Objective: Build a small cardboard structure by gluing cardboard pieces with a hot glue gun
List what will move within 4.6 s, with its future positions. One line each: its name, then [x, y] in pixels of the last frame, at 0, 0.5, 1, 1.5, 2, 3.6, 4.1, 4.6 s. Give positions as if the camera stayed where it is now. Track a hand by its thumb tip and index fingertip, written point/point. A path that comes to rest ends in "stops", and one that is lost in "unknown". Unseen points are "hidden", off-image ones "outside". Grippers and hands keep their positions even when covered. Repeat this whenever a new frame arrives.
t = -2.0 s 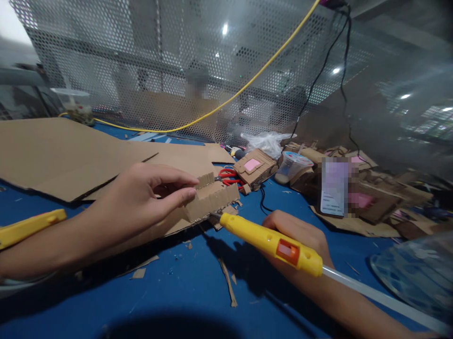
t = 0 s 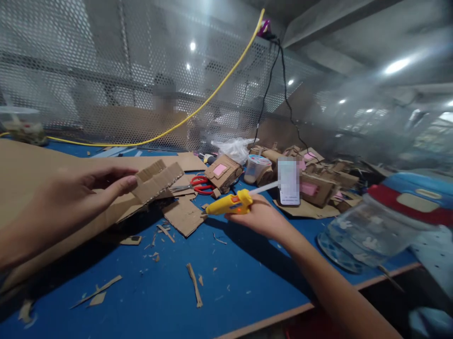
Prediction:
yellow hot glue gun: [229, 204] [214, 198] [223, 198] [225, 199] [228, 201] [223, 198] [220, 200] [218, 200]
creased cardboard strip with side flaps: [113, 209] [133, 166] [133, 181] [133, 189] [138, 188] hidden [160, 211] [167, 220]
left hand: [138, 176]/[140, 178] [136, 157]/[138, 155] unknown
right hand: [229, 216]/[229, 216] [228, 211]/[216, 202] [228, 218]/[231, 217] [223, 225]/[230, 214] [222, 219]/[233, 216] [222, 217]/[220, 207] [223, 218]/[217, 209] [225, 218]/[221, 211]

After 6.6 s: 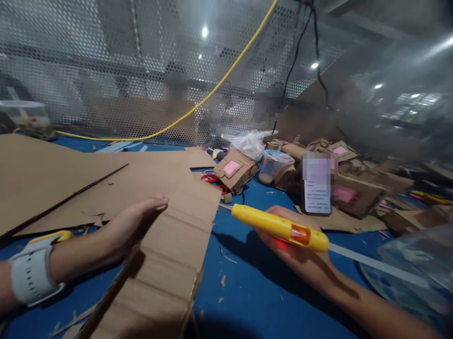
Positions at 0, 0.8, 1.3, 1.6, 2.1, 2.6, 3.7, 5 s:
yellow hot glue gun: [279, 227] [265, 222] [262, 223] [260, 224] [259, 225] [265, 226] [251, 228] [241, 234]
creased cardboard strip with side flaps: [173, 254] [160, 275] stops
left hand: [174, 198]/[177, 205] [150, 181]/[157, 185] [138, 163]/[124, 205] unknown
right hand: [258, 227]/[265, 238] [249, 228]/[256, 235] [247, 227]/[258, 239] [247, 227]/[261, 239] [244, 227]/[264, 243] [249, 226]/[251, 234] [246, 229]/[249, 237] [240, 238]/[246, 244]

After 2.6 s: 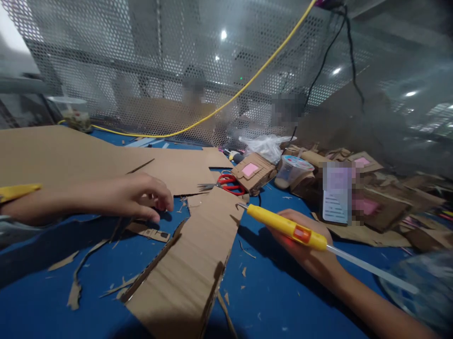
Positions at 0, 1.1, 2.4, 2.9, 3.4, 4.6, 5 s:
yellow hot glue gun: [287, 227] [273, 228] [262, 232] [258, 239] [240, 228] hidden [237, 213]
left hand: [162, 220]/[168, 217] [195, 194]/[191, 184] [239, 178]/[237, 182] [209, 193]/[202, 176] [213, 195]/[206, 190] [354, 189]/[358, 179] [350, 175]/[376, 176]
right hand: [271, 225]/[272, 232] [268, 227]/[271, 235] [261, 236]/[267, 242] [263, 236]/[258, 236] [239, 225]/[238, 223] [236, 214]/[225, 207] [241, 217]/[234, 208]

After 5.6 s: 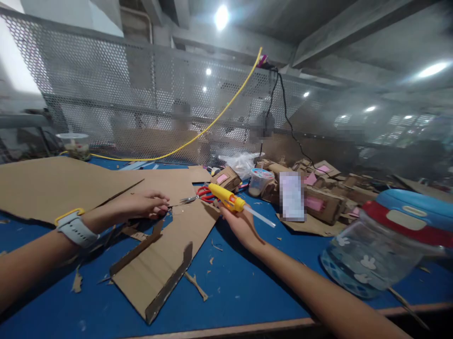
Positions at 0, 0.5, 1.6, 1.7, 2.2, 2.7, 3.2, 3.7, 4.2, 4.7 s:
yellow hot glue gun: [226, 197] [228, 199] [232, 207] [234, 209] [236, 212] [240, 218] [235, 217] [232, 222] stops
creased cardboard strip with side flaps: [168, 250] [169, 253] [170, 241] [171, 240] [168, 235] [165, 230] stops
left hand: [177, 202]/[169, 204] [180, 213]/[175, 212] [160, 222]/[168, 209] [156, 222]/[170, 199] [158, 212]/[165, 188] [155, 213]/[158, 192] [154, 212]/[158, 191] stops
right hand: [219, 203]/[220, 206] [215, 205]/[218, 205] [218, 216]/[224, 221] [216, 219]/[224, 222] [219, 223]/[220, 219] [219, 223]/[233, 229] [216, 228]/[224, 230] [217, 226]/[222, 230] stops

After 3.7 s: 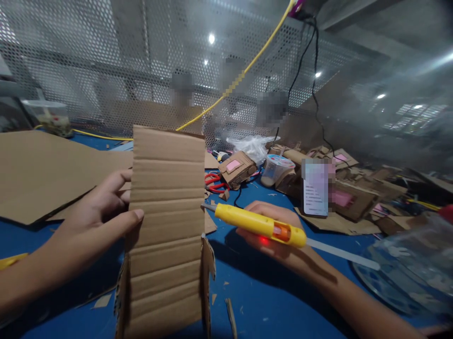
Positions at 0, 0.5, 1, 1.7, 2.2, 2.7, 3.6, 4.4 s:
yellow hot glue gun: [260, 225] [256, 226] [256, 226] [257, 226] [264, 227] [266, 228] [268, 232] [271, 231]
left hand: [151, 210]/[156, 176] [153, 210]/[158, 174] [155, 210]/[159, 176] [160, 197]/[158, 178] [157, 193]/[157, 180] stops
right hand: [238, 229]/[246, 234] [239, 231]/[241, 233] [239, 232]/[242, 234] [235, 229]/[245, 235] [243, 226]/[257, 239] [245, 227]/[265, 239] [250, 227]/[269, 245] [251, 228]/[264, 241]

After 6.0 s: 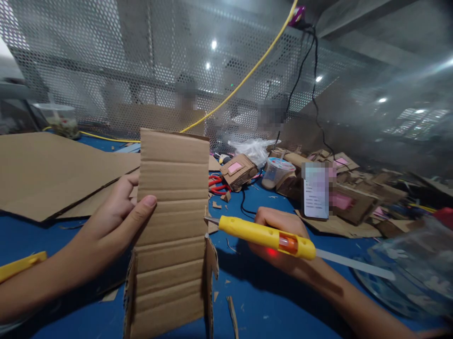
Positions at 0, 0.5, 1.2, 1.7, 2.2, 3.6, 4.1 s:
left hand: [162, 192]/[164, 180] [165, 191]/[164, 177] [168, 194]/[165, 179] [168, 195]/[164, 181] [165, 196]/[161, 183] [166, 196]/[163, 183] [171, 196]/[162, 181]
right hand: [249, 237]/[267, 244] [252, 233]/[271, 245] [252, 231]/[274, 243] [255, 234]/[274, 244] [254, 237]/[270, 245] [255, 240]/[279, 244] [257, 243]/[276, 245]

